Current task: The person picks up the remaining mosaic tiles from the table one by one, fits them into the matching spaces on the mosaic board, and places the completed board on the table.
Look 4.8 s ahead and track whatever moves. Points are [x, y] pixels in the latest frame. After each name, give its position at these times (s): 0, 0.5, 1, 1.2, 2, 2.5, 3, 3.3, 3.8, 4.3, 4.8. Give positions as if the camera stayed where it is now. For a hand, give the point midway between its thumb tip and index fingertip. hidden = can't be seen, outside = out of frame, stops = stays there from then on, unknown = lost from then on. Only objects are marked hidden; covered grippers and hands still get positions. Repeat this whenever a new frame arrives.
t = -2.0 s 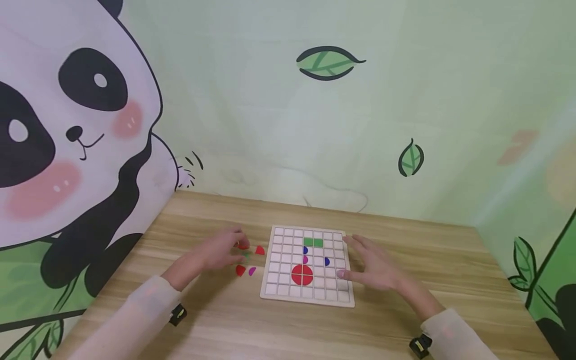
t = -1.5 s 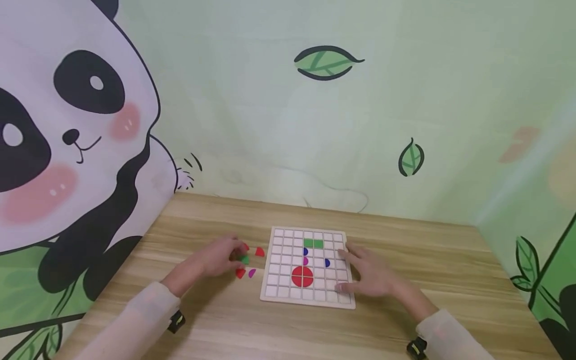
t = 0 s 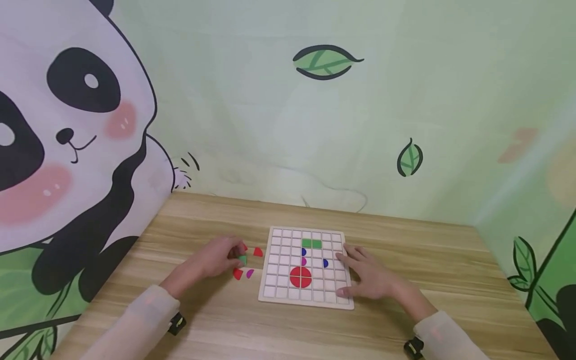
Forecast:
green square tile: [243, 260] [258, 256] [295, 241] [307, 238] [327, 245] stops
left hand: [245, 253] [259, 247] [293, 233] [304, 231] [323, 235] [323, 237] [312, 237] [296, 239] [257, 234] [249, 263] [251, 266]

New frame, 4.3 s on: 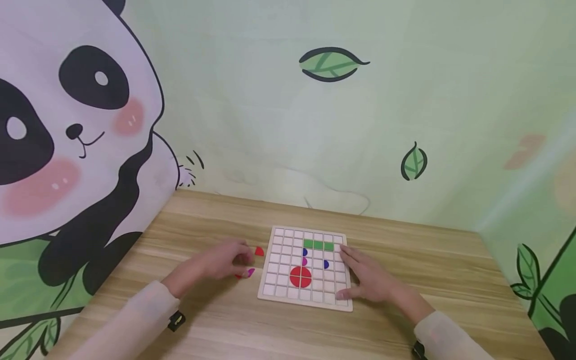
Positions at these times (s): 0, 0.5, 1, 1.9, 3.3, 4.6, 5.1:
magenta semicircle tile: [251, 271] [255, 271] [255, 270] [255, 268] [298, 243] [327, 252] [326, 255]
left hand: [251, 262] [252, 265] [256, 266] [257, 262] [296, 241] [321, 244] [322, 246]

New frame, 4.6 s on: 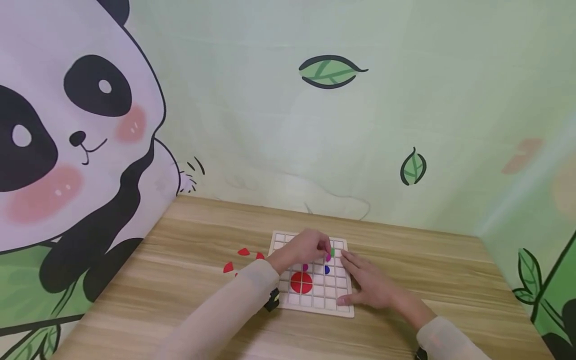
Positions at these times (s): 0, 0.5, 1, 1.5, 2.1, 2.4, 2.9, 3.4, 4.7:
red quarter-circle tile: [243, 252] [243, 252] [243, 252] [243, 252] [243, 252] [243, 252] [243, 252] [245, 250] [254, 246]
left hand: [322, 248] [323, 251] [323, 252] [322, 251] [292, 238] [269, 234] [245, 241] [248, 245] [255, 243]

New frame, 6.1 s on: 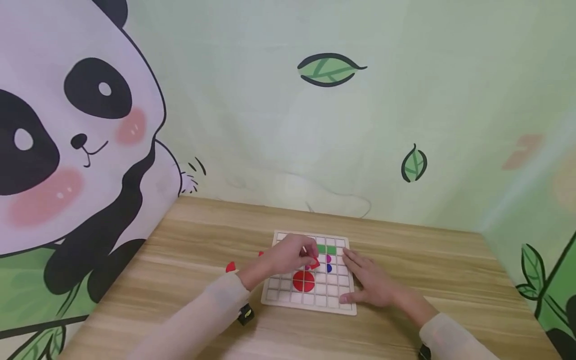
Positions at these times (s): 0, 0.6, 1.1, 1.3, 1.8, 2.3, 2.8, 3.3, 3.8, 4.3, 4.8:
red quarter-circle tile: [314, 264] [321, 272] [321, 277] stops
red quarter-circle tile: [261, 254] [261, 254] [261, 254] [261, 254] [261, 254] [261, 254] [261, 254] [263, 256] [261, 256] [268, 252] [302, 254]
left hand: [311, 255] [319, 262] [319, 268] [320, 268] [319, 267] [291, 251] [265, 247] [263, 251] [261, 250] [267, 246] [297, 247]

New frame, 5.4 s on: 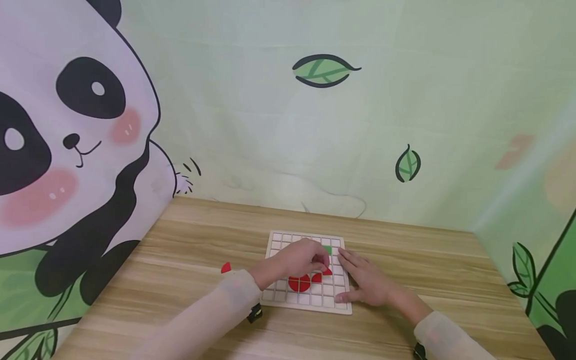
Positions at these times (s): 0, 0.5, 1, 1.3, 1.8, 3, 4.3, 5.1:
red quarter-circle tile: [226, 268] [226, 268] [226, 268] [226, 268] [226, 268] [226, 266] [226, 268] [255, 267]
left hand: [320, 262] [321, 266] [322, 268] [322, 269] [314, 271] [232, 259] [232, 261] [253, 257]

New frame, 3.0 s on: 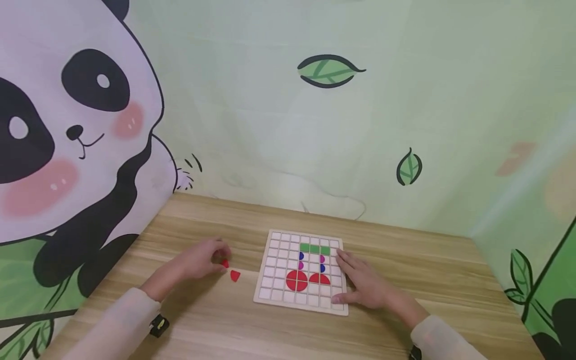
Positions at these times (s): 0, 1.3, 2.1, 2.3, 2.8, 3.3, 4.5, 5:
red quarter-circle tile: [225, 263] [225, 265] [253, 265] [273, 270] [304, 282] [314, 287] stops
left hand: [231, 257] [230, 259] [252, 255] [269, 258] [299, 271] [306, 273] [308, 278] [311, 280]

